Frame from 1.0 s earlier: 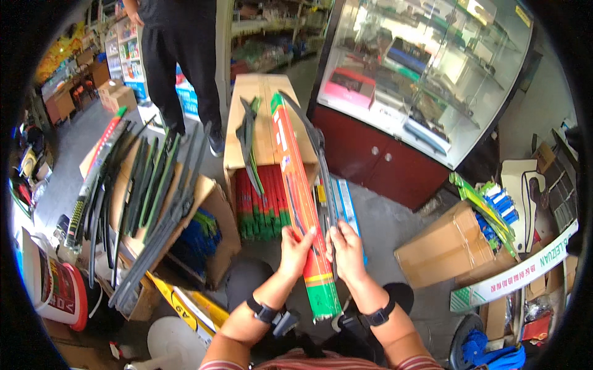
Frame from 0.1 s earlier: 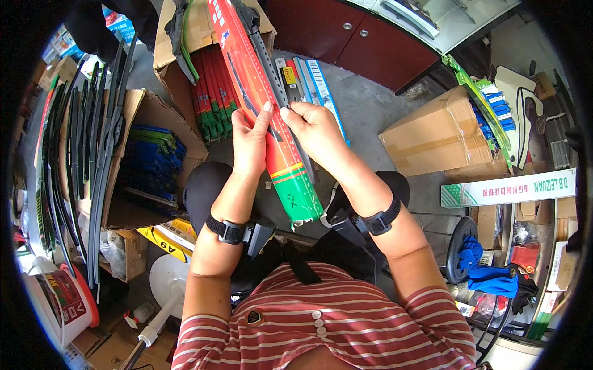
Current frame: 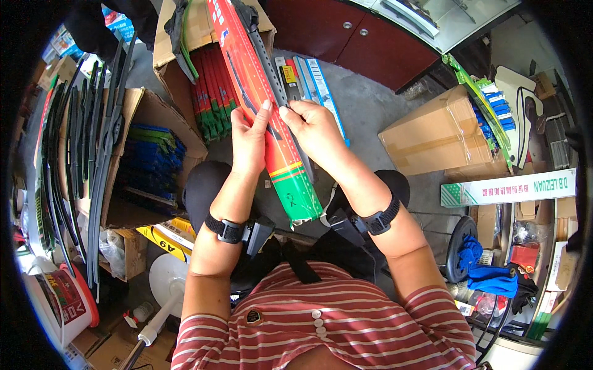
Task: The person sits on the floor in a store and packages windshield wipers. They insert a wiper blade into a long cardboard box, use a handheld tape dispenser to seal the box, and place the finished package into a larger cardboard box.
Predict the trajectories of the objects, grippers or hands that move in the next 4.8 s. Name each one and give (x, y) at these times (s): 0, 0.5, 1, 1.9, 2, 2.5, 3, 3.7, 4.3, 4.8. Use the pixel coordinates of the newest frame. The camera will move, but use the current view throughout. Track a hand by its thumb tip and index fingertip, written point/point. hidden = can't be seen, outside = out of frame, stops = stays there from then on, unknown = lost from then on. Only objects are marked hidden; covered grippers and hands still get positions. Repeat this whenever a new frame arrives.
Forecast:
red and green wiper box: (252, 83) (250, 82) (257, 92) (261, 8) (258, 4) outside (262, 0) (271, 3) (300, 40) (278, 54)
black wiper blade: (258, 42) (255, 43) (310, 29) (442, 148) (446, 186) (448, 199) (450, 199) (439, 197) (381, 166) (364, 207)
left hand: (266, 104)/(256, 104) (264, 104)/(255, 105) (269, 96)/(261, 98) outside/(281, 3) outside outside outside outside (323, 36)/(313, 42) (293, 36)/(294, 47)
right hand: (281, 111)/(284, 111) (278, 114)/(281, 113) (341, 105)/(327, 107) (456, 286)/(445, 281) (455, 292)/(445, 287) (453, 293)/(442, 289) (451, 296)/(441, 292) (438, 288)/(434, 287) (381, 194)/(374, 196) (377, 261)/(389, 237)

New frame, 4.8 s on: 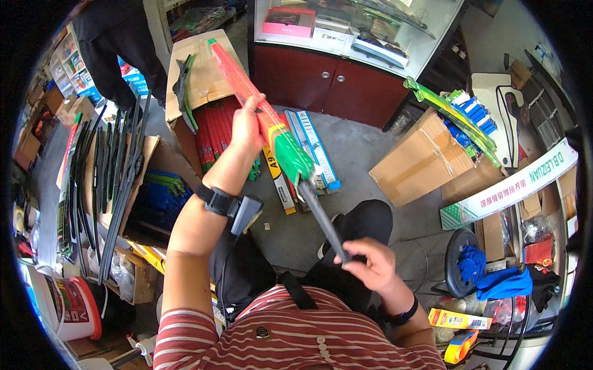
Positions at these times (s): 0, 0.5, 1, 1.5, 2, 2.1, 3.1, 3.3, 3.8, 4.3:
red and green wiper box: (259, 109) (260, 143) (297, 185) (250, 163) (215, 153) (211, 153) (232, 134) stops
red and green wiper box: (66, 155) (66, 155) (66, 155) (66, 155) (66, 155) (66, 155) (66, 155) (66, 155) (66, 155) (66, 179)
black and yellow wiper package: (65, 199) (65, 199) (65, 199) (65, 199) (65, 199) (65, 199) (65, 199) (65, 199) (65, 199) (70, 183)
left hand: (259, 94)/(263, 102) (287, 148)/(276, 149) (330, 229)/(333, 220) (272, 177)/(277, 180) (266, 188)/(260, 184) (258, 187)/(252, 184) (255, 175)/(251, 176) (263, 179)/(258, 178) (61, 240)/(55, 248) (77, 219)/(70, 213)
right hand: (341, 264)/(346, 238) (326, 246)/(326, 202) (403, 295)/(390, 268) (317, 219)/(310, 213) (272, 194)/(268, 194) (267, 195)/(262, 198) (283, 233)/(282, 230) (289, 226)/(286, 224) (290, 224)/(290, 225) (299, 231)/(299, 232)

